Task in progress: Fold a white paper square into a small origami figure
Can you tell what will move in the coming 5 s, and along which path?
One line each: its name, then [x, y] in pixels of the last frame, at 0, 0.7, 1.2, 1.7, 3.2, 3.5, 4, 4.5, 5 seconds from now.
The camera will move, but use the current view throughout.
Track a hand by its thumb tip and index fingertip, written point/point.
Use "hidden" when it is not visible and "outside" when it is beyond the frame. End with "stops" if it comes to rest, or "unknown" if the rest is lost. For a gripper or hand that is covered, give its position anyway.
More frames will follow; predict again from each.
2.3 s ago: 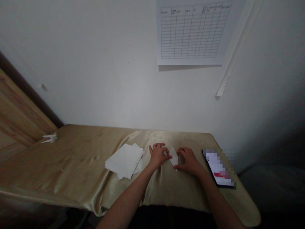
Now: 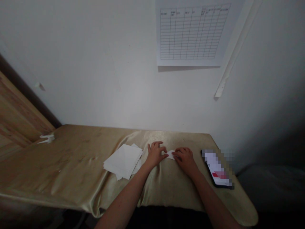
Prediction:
left hand: [167, 156]/[166, 153] [163, 156]/[163, 153] [162, 155]/[164, 155] [160, 151]/[162, 151] stops
right hand: [175, 157]/[172, 154] [176, 156]/[173, 155] [176, 156]/[173, 155] [176, 156]/[175, 155] [177, 155]/[178, 154] [177, 155]/[178, 154] [179, 154]/[178, 154] [182, 153]/[179, 154] [186, 155]/[179, 153]

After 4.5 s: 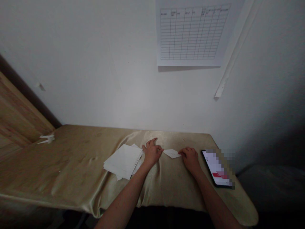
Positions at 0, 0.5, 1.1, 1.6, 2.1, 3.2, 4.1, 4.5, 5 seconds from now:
left hand: [163, 151]/[162, 151] [161, 150]/[162, 150] [173, 161]/[174, 151] [174, 158]/[174, 149] [175, 157]/[174, 148] [166, 152]/[163, 144] [166, 152]/[163, 145] [162, 149]/[161, 139] [173, 157]/[174, 149]
right hand: [182, 153]/[179, 154] [186, 155]/[179, 153] [179, 154]/[179, 153] [178, 154]/[178, 152] [178, 154]/[177, 151] [180, 155]/[178, 147] [183, 155]/[177, 150] stops

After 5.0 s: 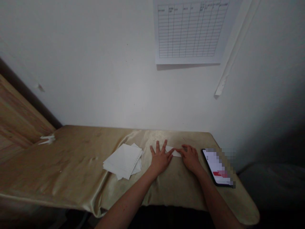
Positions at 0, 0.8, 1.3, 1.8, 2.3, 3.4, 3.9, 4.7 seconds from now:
left hand: [173, 156]/[174, 148] [168, 152]/[164, 143] [168, 153]/[163, 143] [168, 152]/[167, 145] [165, 152]/[165, 149] [167, 149]/[165, 144] [171, 155]/[170, 147] [170, 157]/[171, 150]
right hand: [182, 153]/[177, 150] [182, 153]/[176, 149] [183, 153]/[176, 149] [184, 154]/[178, 151] [180, 153]/[178, 152] [179, 154]/[178, 154] [182, 154]/[174, 150] [176, 157]/[173, 152]

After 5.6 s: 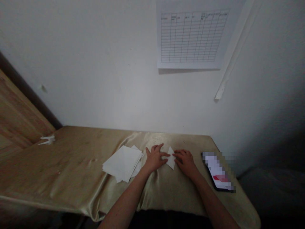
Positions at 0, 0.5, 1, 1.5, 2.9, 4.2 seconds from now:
left hand: [167, 161]/[170, 156] [167, 161]/[169, 156] [168, 164]/[170, 156] [170, 166]/[169, 158] [172, 166]/[169, 158] [169, 158]/[169, 157]
right hand: [176, 159]/[172, 155] [176, 157]/[173, 156] [178, 161]/[173, 160] [177, 165]/[175, 164] [176, 160]/[174, 161] [176, 156]/[174, 156]

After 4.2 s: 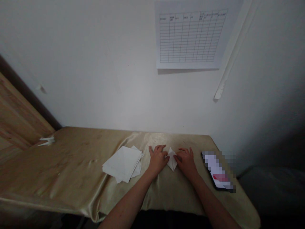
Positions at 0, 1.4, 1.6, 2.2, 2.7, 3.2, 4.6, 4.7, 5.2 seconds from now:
left hand: [169, 158]/[169, 157] [168, 157]/[169, 151] [168, 158]/[170, 153] [169, 157]/[170, 153] [169, 158]/[169, 153] [170, 157]/[170, 153] [169, 160]/[169, 153] [169, 161]/[169, 153] [173, 165]/[169, 153]

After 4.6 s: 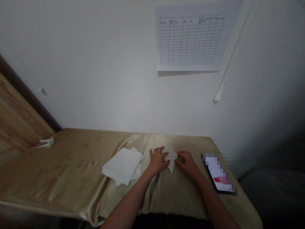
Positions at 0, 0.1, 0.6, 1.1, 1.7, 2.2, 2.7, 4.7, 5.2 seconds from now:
left hand: [169, 162]/[169, 155] [170, 164]/[169, 155] [173, 167]/[169, 155] [174, 173]/[169, 154] [173, 174]/[170, 155] [173, 174]/[170, 155] [173, 174]/[170, 155] [168, 152]/[169, 151] [170, 156]/[170, 155]

